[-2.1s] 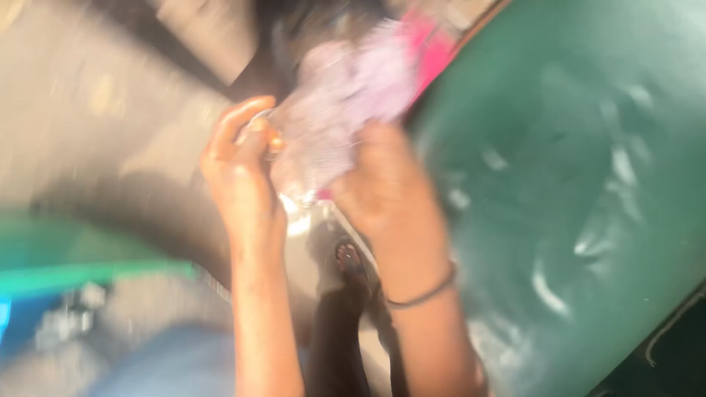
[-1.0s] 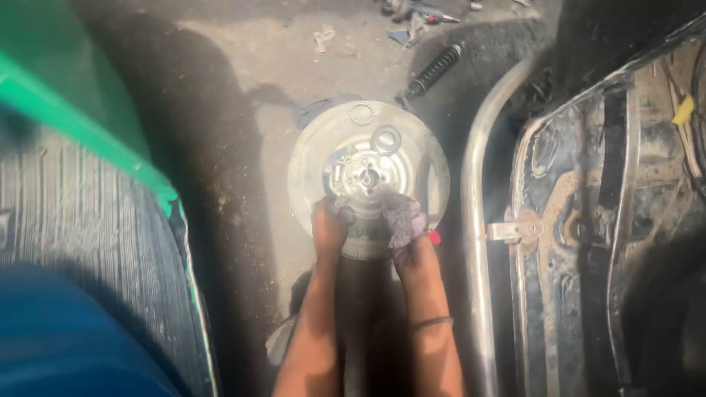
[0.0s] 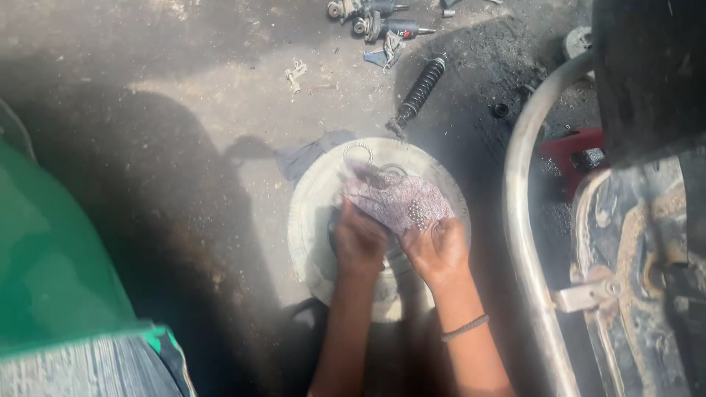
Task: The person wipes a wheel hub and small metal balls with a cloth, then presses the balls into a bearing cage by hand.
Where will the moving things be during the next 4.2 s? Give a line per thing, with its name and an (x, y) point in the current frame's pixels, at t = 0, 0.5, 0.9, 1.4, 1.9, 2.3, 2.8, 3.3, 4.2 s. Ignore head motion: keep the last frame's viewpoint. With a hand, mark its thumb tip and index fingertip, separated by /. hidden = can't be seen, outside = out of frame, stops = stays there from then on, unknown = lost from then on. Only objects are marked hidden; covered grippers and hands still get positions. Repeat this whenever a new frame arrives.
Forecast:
pink and lilac cloth: (395, 198) (359, 204) (366, 163) (341, 204) (363, 215) (352, 222) (348, 218) (351, 219) (368, 202)
small metal balls: (418, 214) (403, 216) (405, 220) (417, 221) (419, 208) (394, 207) (364, 207) (370, 207) hidden
left hand: (346, 198)/(356, 197) (340, 200)/(346, 184) (330, 167)/(345, 142) (310, 190)/(333, 170) (350, 212)/(364, 196) (356, 204)/(365, 189) (356, 210)/(364, 189) (354, 191)/(362, 183) (357, 211)/(364, 190)
right hand: (436, 210)/(418, 198) (414, 203)/(398, 189) (411, 202)/(397, 198) (421, 204)/(413, 202) (421, 192)/(414, 191) (377, 177)/(368, 181) (369, 190)/(350, 199) (414, 169)/(370, 173) (397, 205)/(388, 199)

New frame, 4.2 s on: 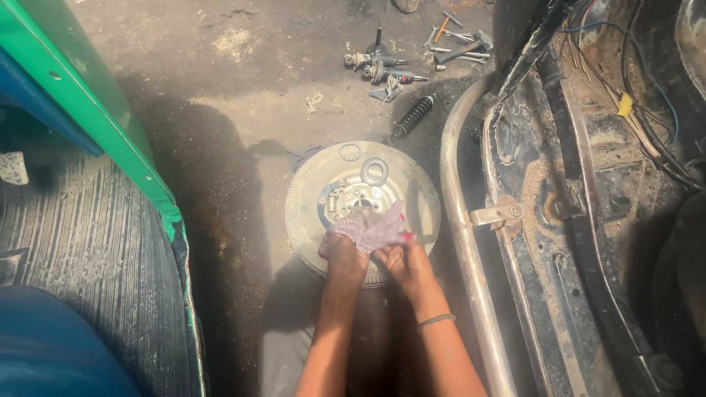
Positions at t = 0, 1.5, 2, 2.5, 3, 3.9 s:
left hand: (359, 232)/(368, 214) (355, 216)/(361, 204) (357, 213)/(367, 201) (357, 219)/(365, 207) (360, 225)/(365, 211) (355, 225)/(357, 207)
right hand: (397, 236)/(388, 230) (391, 222)/(383, 215) (395, 221)/(387, 215) (397, 221)/(388, 214) (399, 222)/(393, 218) (400, 232)/(398, 226)

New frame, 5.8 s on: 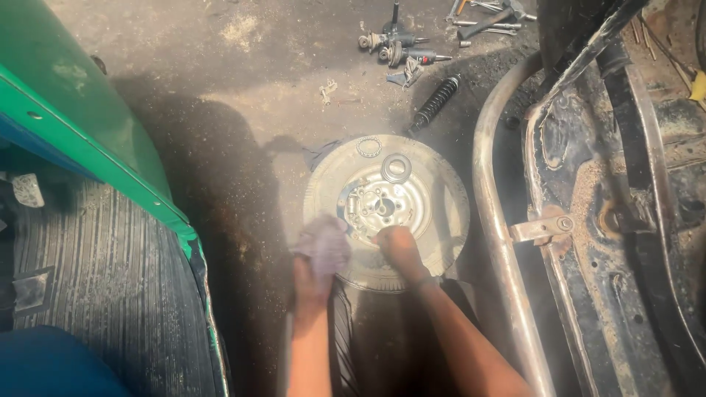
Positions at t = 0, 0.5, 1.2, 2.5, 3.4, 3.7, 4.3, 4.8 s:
pink and lilac cloth: (324, 245) (363, 242) (375, 235) (397, 233) (403, 228) (421, 231) (399, 225) (397, 231)
ring-shaped bearing cage: hidden (381, 221) (391, 218) (416, 220) hidden hidden hidden hidden
left hand: (312, 224)/(331, 219) (361, 237)/(363, 227) (368, 220)/(368, 224) (392, 219)/(394, 215) (398, 206)/(401, 210) (415, 218)/(419, 218) (395, 213)/(397, 215) (387, 207)/(392, 201)
right hand: (373, 238)/(379, 243) (380, 226)/(376, 228) (397, 219)/(392, 227) (418, 206)/(416, 215) (420, 200)/(420, 219) (448, 197)/(440, 207) (432, 198)/(415, 225) (427, 205)/(422, 228)

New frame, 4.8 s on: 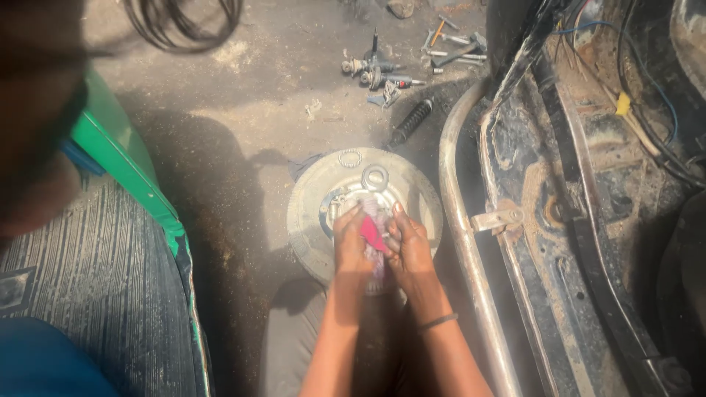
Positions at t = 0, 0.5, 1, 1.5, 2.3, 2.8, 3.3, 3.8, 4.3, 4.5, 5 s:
pink and lilac cloth: (373, 232) (374, 228) (358, 253) (377, 263) stops
ring-shaped bearing cage: hidden hidden (406, 203) (397, 202) (396, 205) (400, 206) (396, 206) (395, 204) stops
left hand: (363, 209)/(368, 204) (375, 214)/(377, 206) (339, 239)/(326, 233) (383, 232)/(384, 225) (382, 238)/(385, 229) (383, 228)/(377, 228) (385, 221)/(384, 212) (382, 219)/(380, 211) (380, 221)/(373, 213) (378, 220)/(363, 216) (379, 222)/(364, 212)
right hand: (400, 206)/(396, 227) (407, 203)/(401, 221) (415, 204)/(409, 215) (412, 209)/(409, 208) (408, 215)/(407, 206) (416, 210)/(412, 212) (416, 206)/(406, 218) (413, 205)/(404, 219) (411, 206)/(400, 219) stops

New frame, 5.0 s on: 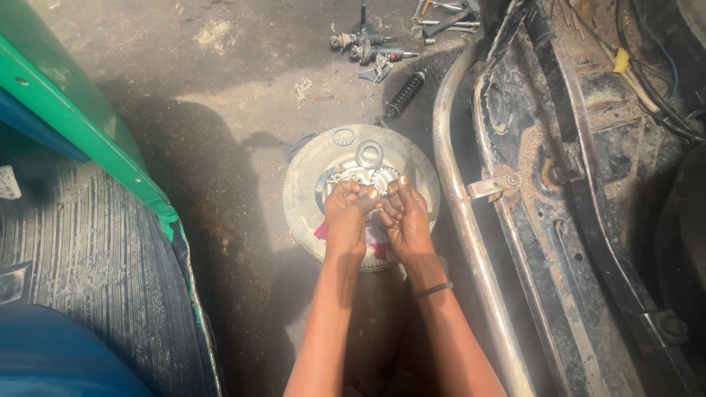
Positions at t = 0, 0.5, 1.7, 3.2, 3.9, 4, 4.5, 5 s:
left hand: (374, 198)/(358, 188) (377, 194)/(376, 184) (376, 190)/(373, 181) (370, 196)/(369, 183) (370, 185)/(355, 188) (369, 185)/(354, 189) (369, 190)/(368, 179) (372, 190)/(370, 181)
right hand: (405, 177)/(393, 192) (405, 177)/(395, 193) (408, 175)/(393, 190) (399, 175)/(389, 192) (391, 172)/(384, 187) (393, 170)/(384, 185) (401, 167)/(391, 183) (394, 171)/(384, 185)

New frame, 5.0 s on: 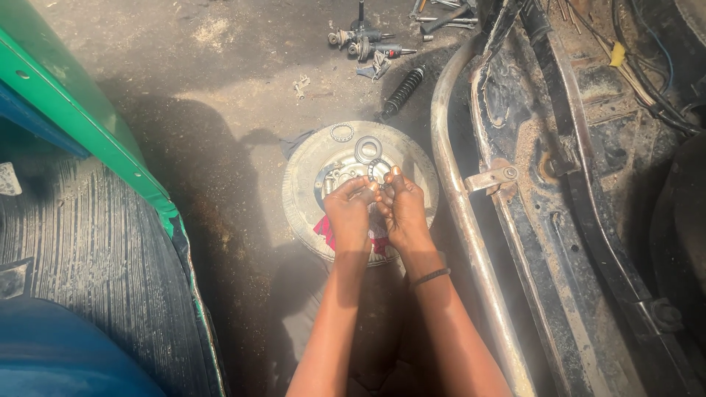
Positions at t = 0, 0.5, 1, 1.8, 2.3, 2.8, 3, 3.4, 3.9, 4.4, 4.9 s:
small metal balls: hidden hidden (400, 189) (398, 196) (401, 198) hidden hidden hidden (395, 190) (390, 199) (392, 193)
ring-shaped bearing cage: (381, 171) (394, 166) (400, 150) (398, 156) (393, 160) (394, 161) (394, 160) (393, 162) (393, 151) (390, 158) (380, 155)
left hand: (375, 188)/(372, 178) (375, 188)/(373, 180) (391, 204)/(392, 190) (387, 191)/(387, 181) (379, 172)/(383, 164) (387, 176)/(388, 169) (389, 173)/(387, 167) (384, 177)/(384, 168) (390, 196)/(390, 174) (382, 200)/(383, 173) (361, 169)/(362, 160)
right hand: (396, 168)/(387, 182) (405, 173)/(400, 175) (409, 162)/(402, 164) (404, 169)/(398, 167) (406, 166)/(397, 172) (407, 165)/(399, 173) (407, 164)/(400, 171) (406, 169)/(398, 172) (399, 164)/(392, 165) (393, 170)/(388, 170) (390, 169)/(388, 165)

